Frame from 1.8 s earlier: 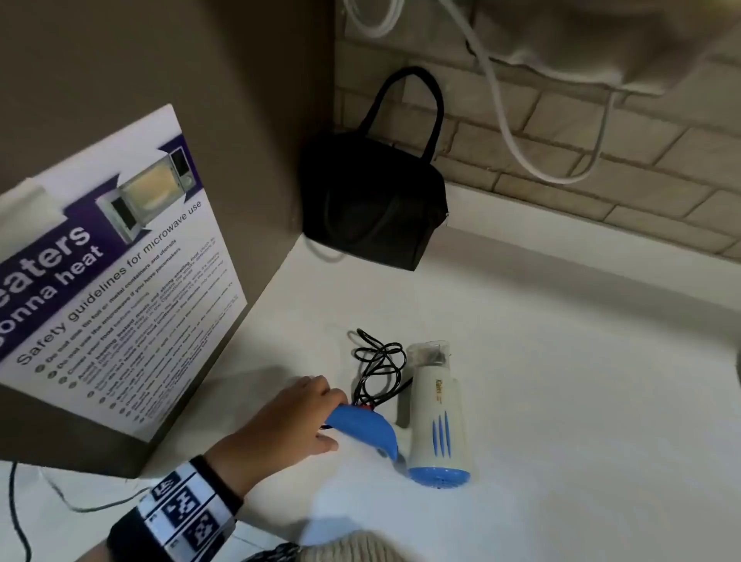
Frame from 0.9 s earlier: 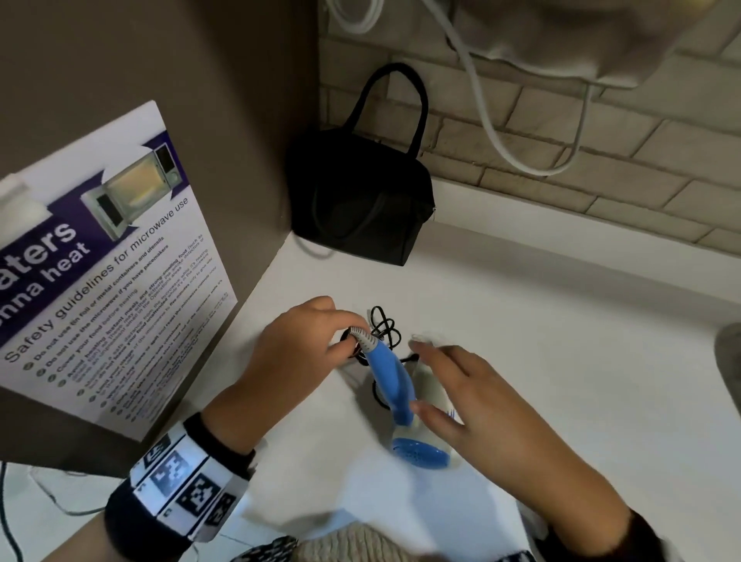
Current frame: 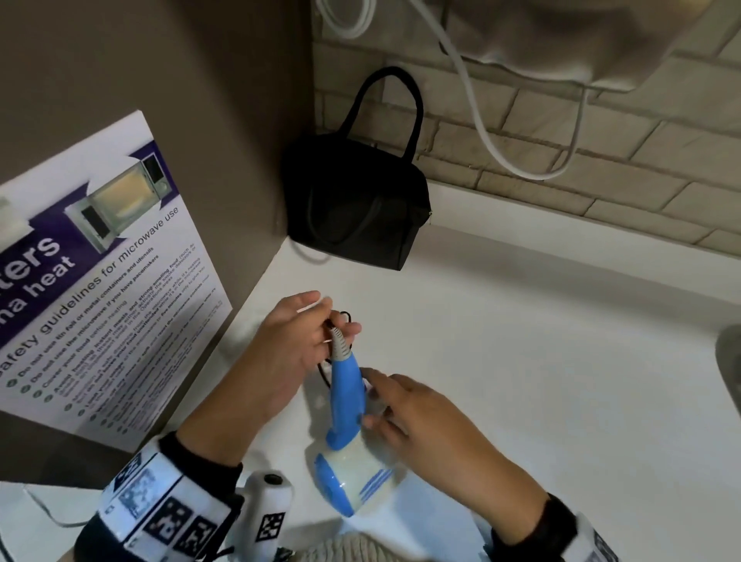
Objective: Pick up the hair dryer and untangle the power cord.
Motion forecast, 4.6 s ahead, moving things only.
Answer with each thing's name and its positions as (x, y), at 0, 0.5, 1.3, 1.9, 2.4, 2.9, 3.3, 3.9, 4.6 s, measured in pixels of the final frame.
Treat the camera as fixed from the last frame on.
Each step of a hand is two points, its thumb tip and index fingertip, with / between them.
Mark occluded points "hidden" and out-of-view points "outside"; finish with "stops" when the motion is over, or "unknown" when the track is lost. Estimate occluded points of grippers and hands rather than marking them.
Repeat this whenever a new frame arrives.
left hand: (326, 300)/(330, 296) (324, 311)/(345, 309) (382, 317)/(405, 336) (322, 303)/(334, 308) (290, 320)/(292, 316) (271, 345)/(289, 344) (378, 336)/(371, 323) (351, 319)/(366, 335) (329, 339)/(338, 358)
right hand: (364, 415)/(349, 372) (438, 321)/(413, 302) (400, 304)/(397, 335) (398, 311)/(402, 338) (424, 319)/(423, 337) (431, 335)/(426, 346) (403, 323)/(402, 349) (398, 373)/(394, 339) (414, 321)/(392, 321)

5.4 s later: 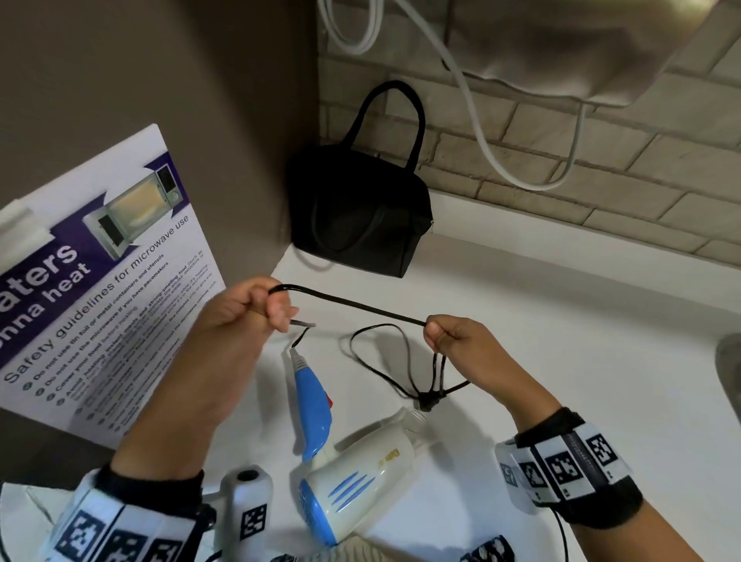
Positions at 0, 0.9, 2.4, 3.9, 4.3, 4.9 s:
left hand: (275, 316)/(287, 324) (337, 363)/(345, 336) (332, 244)/(355, 262) unknown
right hand: (428, 325)/(437, 354) (431, 325)/(445, 360) (440, 313)/(451, 252) unknown

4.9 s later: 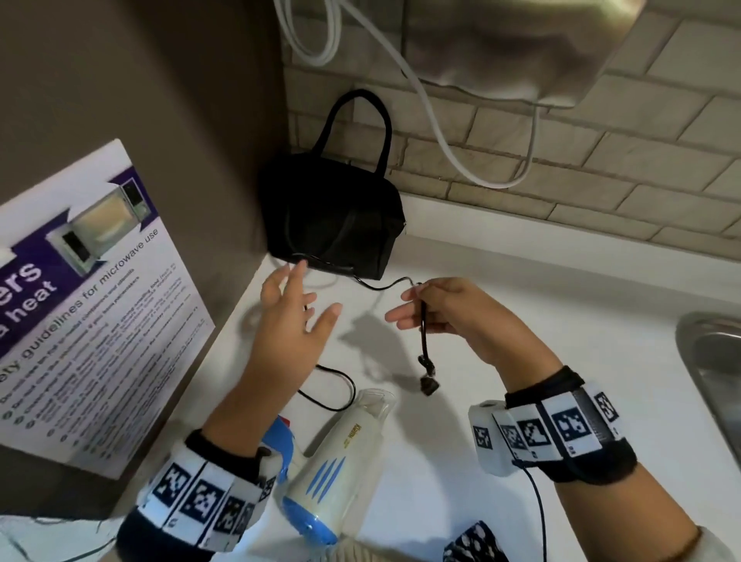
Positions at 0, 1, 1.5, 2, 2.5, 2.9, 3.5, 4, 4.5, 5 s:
left hand: (338, 305)/(316, 265) (356, 310)/(365, 291) (366, 315)/(373, 286) (361, 313)/(370, 290) (373, 338)/(394, 338) (377, 343)/(401, 335) (373, 351)/(402, 341) (388, 341)/(391, 340) (370, 332)/(371, 332) (346, 316)/(351, 319)
right hand: (420, 286)/(404, 296) (417, 344)/(403, 361) (399, 348)/(381, 370) (405, 344)/(388, 326) (406, 333)/(398, 330) (395, 335)/(386, 321) (404, 328)/(398, 321) (408, 326)/(399, 336) (396, 352)/(393, 317) (424, 325)/(410, 355)

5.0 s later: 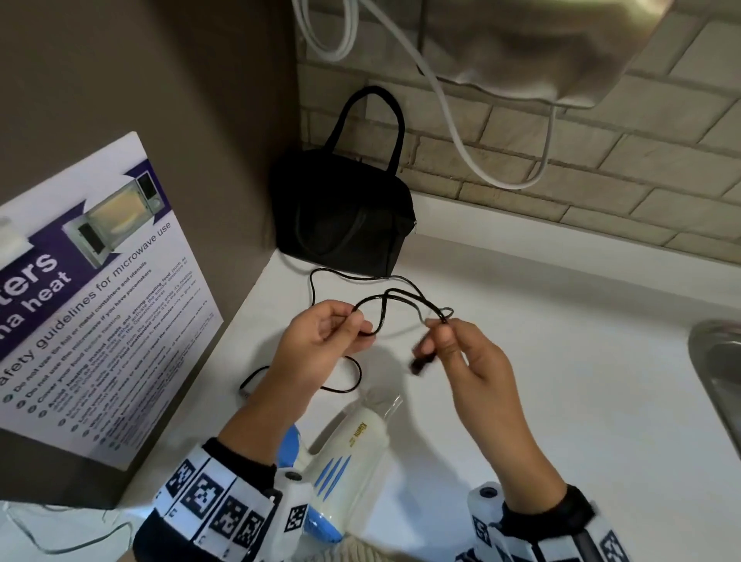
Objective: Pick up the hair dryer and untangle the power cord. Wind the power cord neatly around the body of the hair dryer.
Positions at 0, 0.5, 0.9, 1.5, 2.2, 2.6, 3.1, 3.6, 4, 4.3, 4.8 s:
white and blue hair dryer with black power cord: (342, 462) (341, 462) (344, 465) (339, 462) (335, 460) (334, 461) (334, 462) (344, 476) (345, 487) (344, 446) (356, 436)
left hand: (356, 314)/(360, 318) (316, 276)/(322, 273) (337, 276)/(350, 280) (290, 260)/(272, 259) (336, 302)/(345, 294) (319, 321)/(328, 320) (281, 381)/(237, 384) (311, 343)/(313, 350) (411, 369)/(417, 412) (375, 311)/(358, 355) (353, 282)/(392, 266)
right hand: (435, 326)/(420, 355) (445, 365)/(438, 384) (413, 353)/(397, 347) (458, 342)/(451, 333) (506, 346)/(496, 350) (501, 357)/(497, 368) (493, 355)/(502, 350) (417, 379)/(405, 348) (364, 359)/(344, 322) (387, 335)/(381, 348) (402, 331)/(390, 342)

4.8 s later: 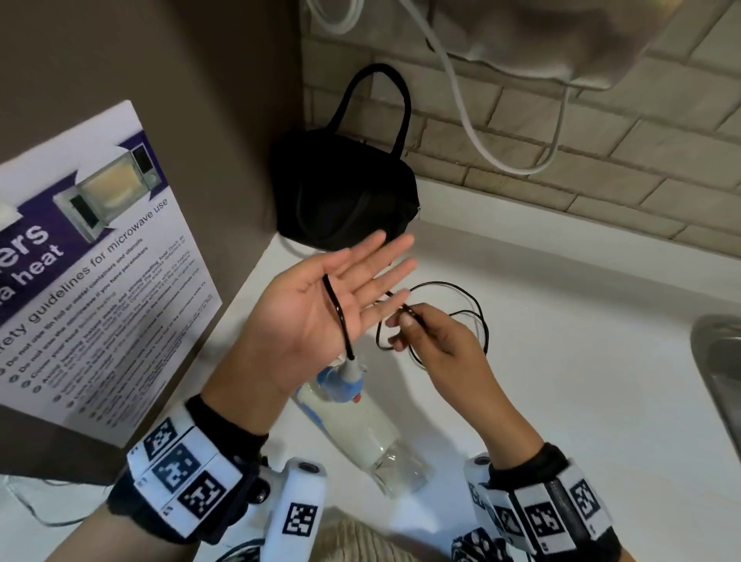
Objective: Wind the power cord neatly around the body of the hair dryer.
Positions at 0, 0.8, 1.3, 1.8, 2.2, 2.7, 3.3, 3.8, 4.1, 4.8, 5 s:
white and blue hair dryer with black power cord: (353, 419) (327, 396) (313, 367) (317, 356) (326, 358) (328, 339) (317, 329) (322, 340) (323, 344) (330, 353) (330, 355)
left hand: (354, 264)/(394, 250) (342, 209)/(373, 182) (316, 138)/(382, 167) (348, 158)/(393, 207) (373, 176)/(438, 233) (384, 229)/(409, 252) (336, 199)/(335, 161) (363, 179)/(408, 211) (370, 203)/(414, 256) (387, 218)/(413, 246) (394, 233)/(420, 260)
right hand: (403, 317)/(391, 327) (393, 332)/(370, 319) (398, 353)/(366, 336) (406, 399)/(375, 382) (408, 185)/(389, 193) (365, 171)/(369, 192) (365, 298)/(361, 306) (379, 187)/(374, 200) (364, 173)/(370, 185) (417, 245)/(408, 250) (428, 205)/(418, 210)

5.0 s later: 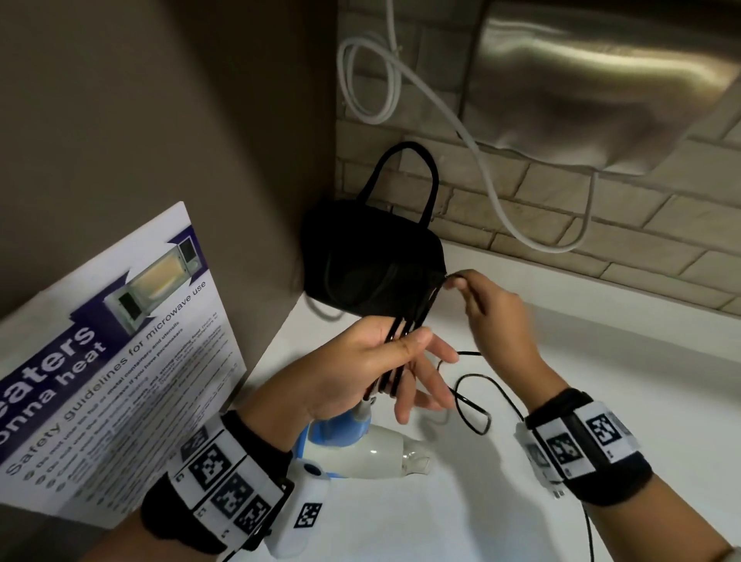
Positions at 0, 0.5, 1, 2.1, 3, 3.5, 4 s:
left hand: (429, 331)/(457, 358) (391, 297)/(399, 259) (411, 308)/(442, 313) (387, 304)/(419, 320) (391, 290)/(433, 300) (418, 323)/(461, 356) (410, 316)/(457, 339)
right hand: (459, 284)/(448, 287) (392, 411)/(391, 401) (431, 302)/(427, 308) (448, 355)/(431, 351) (465, 321)/(453, 330) (413, 298)/(420, 324) (427, 317)/(419, 328)

